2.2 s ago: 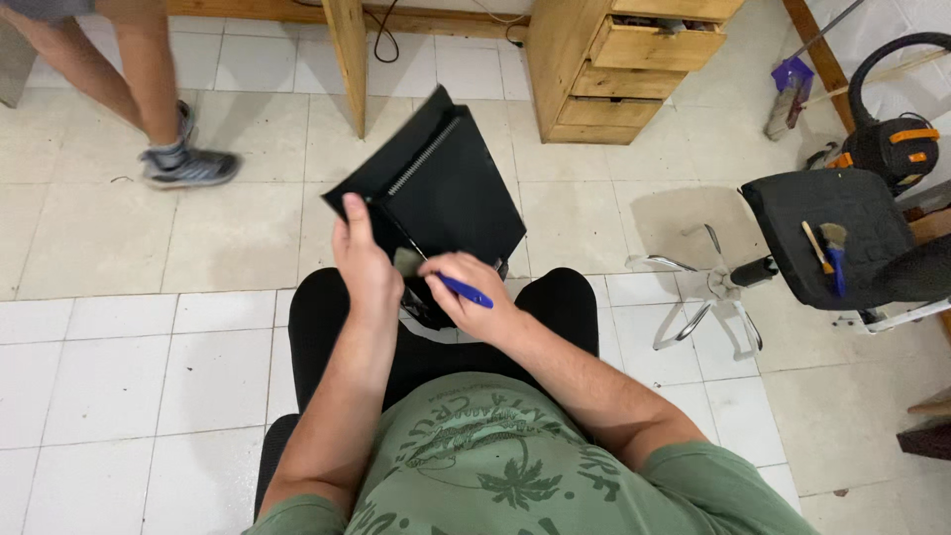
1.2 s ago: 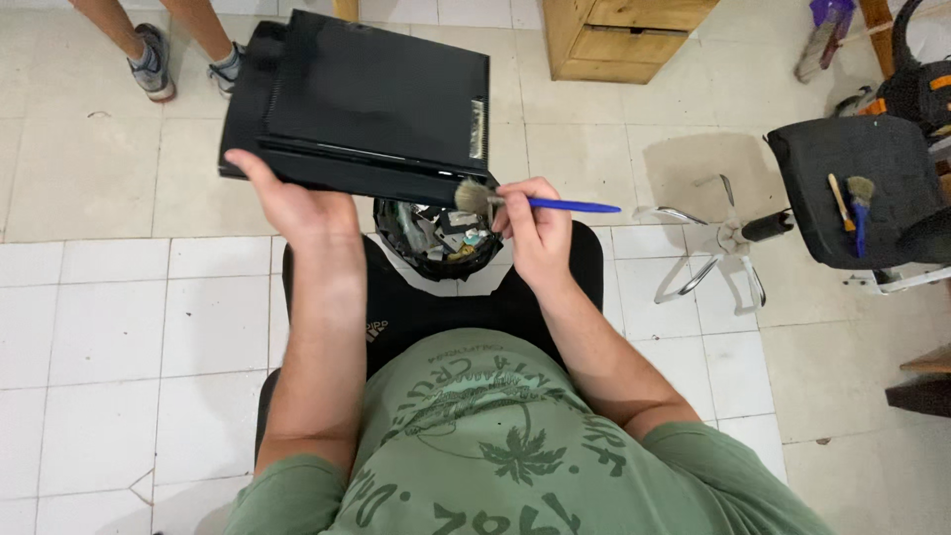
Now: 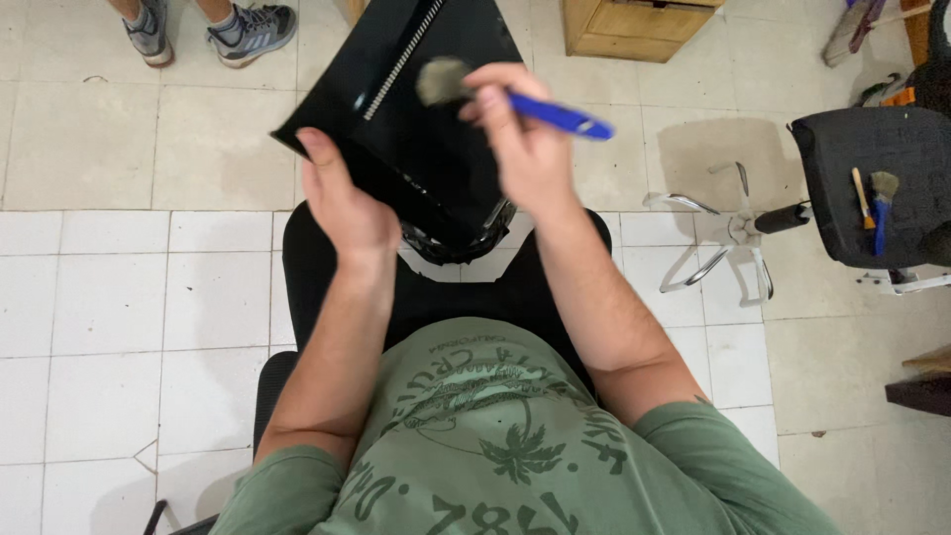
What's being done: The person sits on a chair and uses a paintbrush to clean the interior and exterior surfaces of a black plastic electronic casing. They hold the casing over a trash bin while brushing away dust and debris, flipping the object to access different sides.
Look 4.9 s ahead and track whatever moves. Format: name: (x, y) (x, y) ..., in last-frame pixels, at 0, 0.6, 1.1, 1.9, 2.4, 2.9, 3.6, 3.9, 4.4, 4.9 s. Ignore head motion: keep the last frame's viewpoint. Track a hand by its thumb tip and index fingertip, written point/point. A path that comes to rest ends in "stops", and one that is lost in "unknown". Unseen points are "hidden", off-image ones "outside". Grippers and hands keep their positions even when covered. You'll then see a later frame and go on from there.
black plastic electronics casing: (413, 119) (373, 229) (380, 190) (419, 145) (422, 132) (447, 139) (461, 135) (475, 141) (469, 140) (461, 149)
blue-handled paintbrush: (516, 103) (656, 122) (542, 184) (500, 232) (544, 173) (513, 136) (491, 176) (471, 191) (484, 185) (519, 143)
left hand: (305, 137)/(330, 97) (219, 156)/(282, 146) (232, 125)/(286, 105) (259, 132)/(340, 87) (338, 173)/(360, 117) (376, 183)/(391, 152) (388, 183)/(391, 153) (402, 182)/(409, 152) (393, 195)/(393, 134) (386, 193)/(382, 140)
right hand: (487, 89)/(471, 83) (637, 105)/(608, 93) (516, 176)/(502, 148) (480, 227)/(472, 226) (522, 158)/(503, 145) (491, 122)/(482, 116) (473, 183)/(465, 170) (444, 199)/(435, 190) (454, 193)/(445, 188) (494, 131)/(487, 124)

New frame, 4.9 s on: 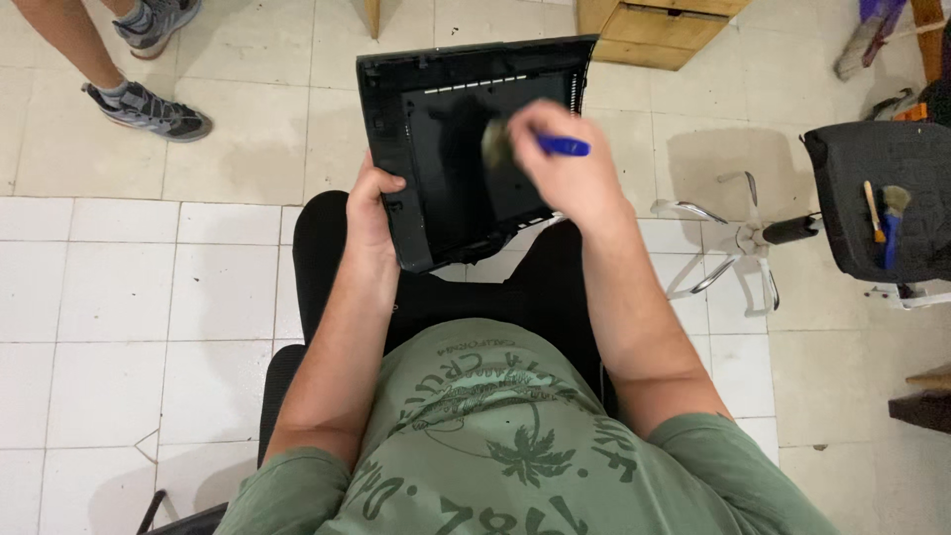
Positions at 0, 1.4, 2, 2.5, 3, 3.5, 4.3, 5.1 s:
black plastic electronics casing: (475, 149) (492, 155) (486, 152) (483, 162) (486, 160) (485, 160) (509, 165) (499, 147)
blue-handled paintbrush: (535, 144) (517, 144) (548, 94) (525, 111) (560, 98) (532, 128) (503, 165) (480, 210)
left hand: (399, 190)/(397, 137) (419, 185)/(412, 128) (429, 191)/(431, 147) (442, 193)/(444, 139) (445, 197)/(452, 146) (441, 193)/(439, 137) (446, 193)/(448, 149) (416, 154)/(410, 139)
right hand: (510, 131)/(504, 124) (485, 144)/(484, 117) (512, 75)/(507, 80) (485, 94)/(475, 99) (533, 81)/(517, 84) (500, 112)/(493, 102) (468, 161)/(455, 154) (450, 215)/(438, 202)

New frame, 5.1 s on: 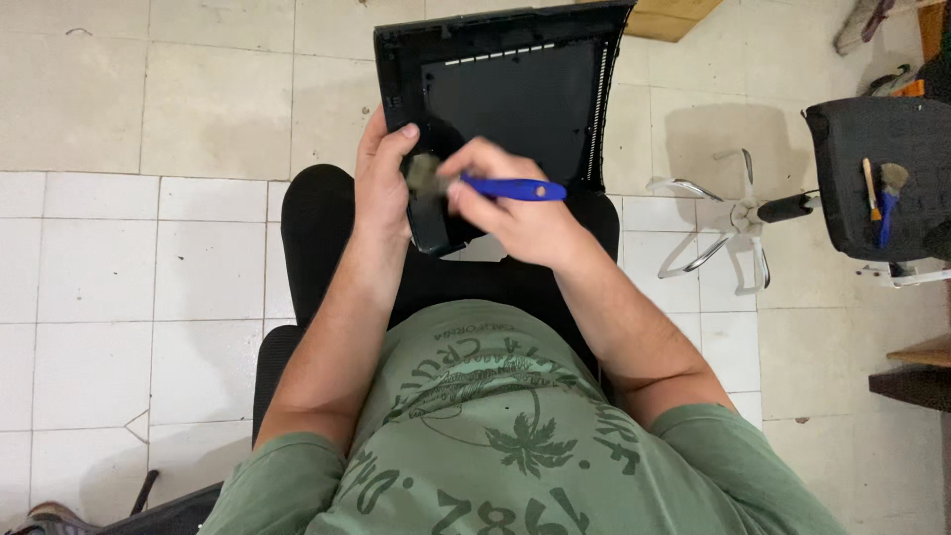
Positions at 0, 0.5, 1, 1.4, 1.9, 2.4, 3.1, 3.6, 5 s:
black plastic electronics casing: (502, 119) (477, 105) (481, 111) (462, 116) (469, 114) (441, 105) (378, 85) (414, 102) (450, 109)
blue-handled paintbrush: (484, 186) (490, 176) (485, 144) (544, 80) (616, 48) (501, 100) (568, 118) (608, 65) (527, 106)
left hand: (414, 125)/(408, 109) (372, 123)/(375, 93) (383, 127)/(386, 93) (369, 129)/(369, 88) (379, 136)/(374, 98) (343, 128)/(338, 90) (276, 109)/(261, 57) (304, 127)/(303, 88) (343, 120)/(343, 81)
right hand: (452, 190)/(440, 176) (461, 176)/(452, 174) (449, 148)/(438, 143) (515, 67)/(509, 51) (597, 29)/(588, 27) (472, 92)/(472, 79) (539, 105)/(541, 94) (580, 52)/(577, 29) (485, 107)/(481, 87)

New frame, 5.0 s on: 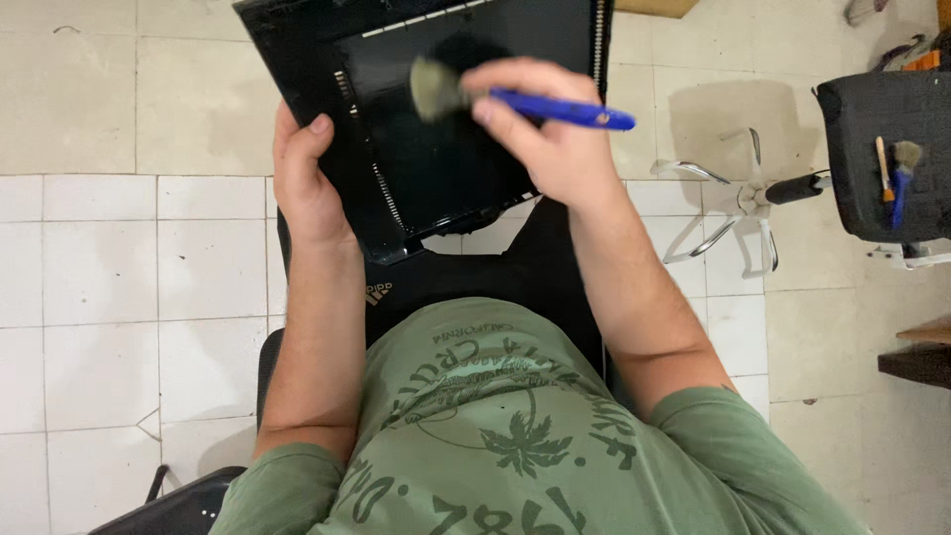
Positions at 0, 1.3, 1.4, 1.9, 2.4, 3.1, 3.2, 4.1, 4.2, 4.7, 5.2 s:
black plastic electronics casing: (438, 107) (436, 90) (435, 88) (444, 102) (430, 86) (418, 147) (408, 132) (439, 142) (470, 137) (444, 128) (419, 102)
blue-handled paintbrush: (517, 103) (493, 163) (530, 105) (587, 39) (453, 183) (553, 106) (538, 139) (505, 121) (458, 189) (586, 88) (573, 143)
left hand: (327, 124)/(326, 83) (338, 122)/(328, 86) (343, 120)/(335, 86) (352, 127)/(346, 96) (332, 105)/(323, 75) (322, 140)/(313, 120) (319, 130)/(310, 108) (342, 132)/(331, 115) (353, 134)/(343, 116) (326, 128)/(311, 104) (292, 130)/(274, 115)
right hand: (474, 105)/(469, 85) (468, 165)/(457, 163) (492, 98)/(491, 86) (570, 8)/(581, 15) (423, 202)/(428, 194) (532, 102)/(537, 90) (511, 143)/(520, 134) (473, 108)/(461, 99) (416, 190)/(405, 192) (553, 72)/(546, 58) (538, 135)/(526, 122)

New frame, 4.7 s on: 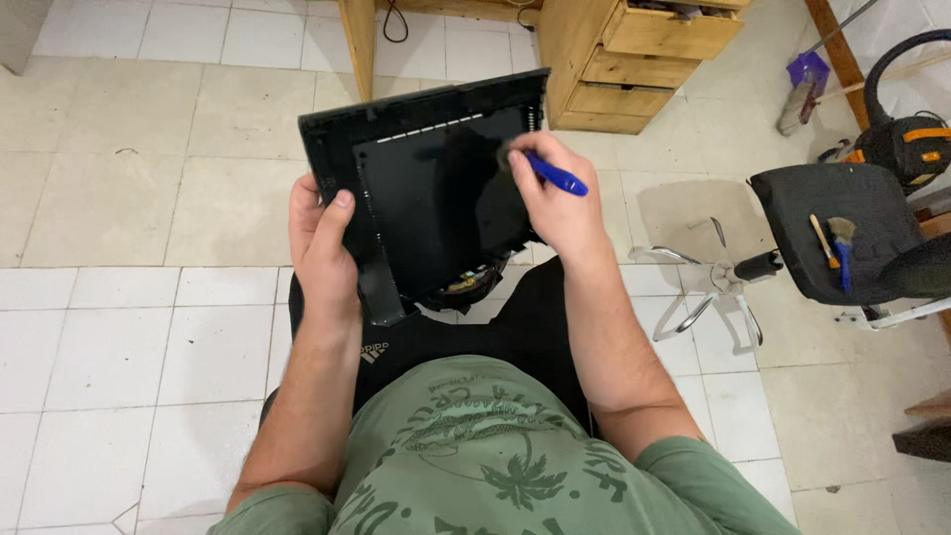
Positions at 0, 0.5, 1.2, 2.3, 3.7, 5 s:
black plastic electronics casing: (434, 196) (415, 176) (487, 207) (417, 179) (426, 183) (396, 167)
blue-handled paintbrush: (541, 168) (536, 208) (486, 228) (526, 219) (528, 164) (525, 190)
left hand: (344, 195)/(335, 179) (320, 194)/(308, 184) (379, 207)/(371, 192) (330, 192)/(320, 182) (340, 192)/(337, 184) (297, 190)/(286, 179)
right hand: (515, 158)/(509, 148) (508, 202)/(498, 194) (457, 220)/(447, 203) (498, 214)/(492, 214) (520, 151)/(513, 145) (505, 179)/(500, 185)

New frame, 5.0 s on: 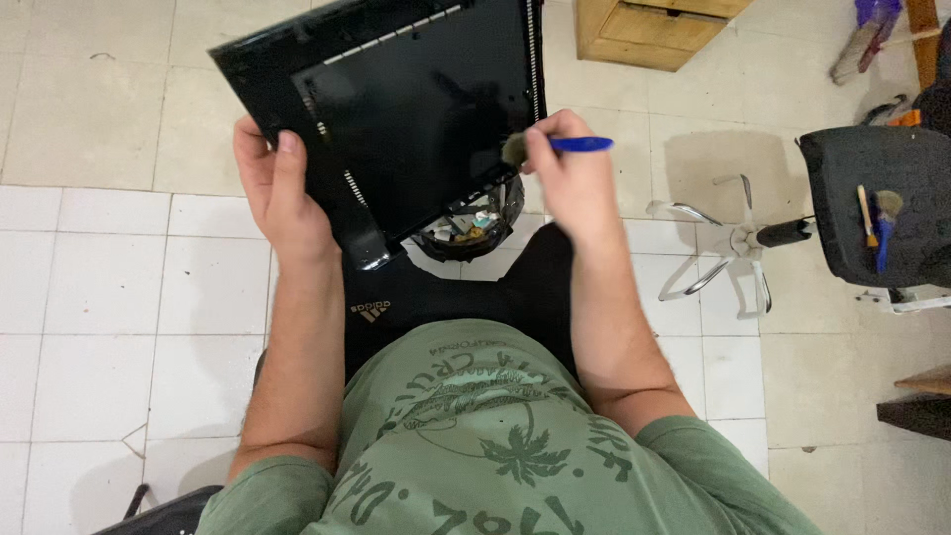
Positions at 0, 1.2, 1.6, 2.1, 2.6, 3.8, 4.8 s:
black plastic electronics casing: (404, 111) (418, 123) (421, 171) (429, 188) (442, 185) (414, 146) (436, 149)
blue-handled paintbrush: (553, 146) (591, 152) (516, 177) (490, 168) (479, 170) (493, 143) (478, 148)
left hand: (285, 135)/(271, 121) (306, 124)/(297, 122) (343, 158)/(339, 164) (357, 176)/(356, 181) (364, 190)/(364, 192) (323, 150)/(322, 140) (329, 153)/(329, 142)
right hand: (530, 131)/(524, 137) (577, 135)/(559, 132) (508, 170)/(502, 166) (478, 216)/(481, 156) (482, 191)/(489, 182) (500, 168)/(510, 145) (492, 193)/(491, 165)

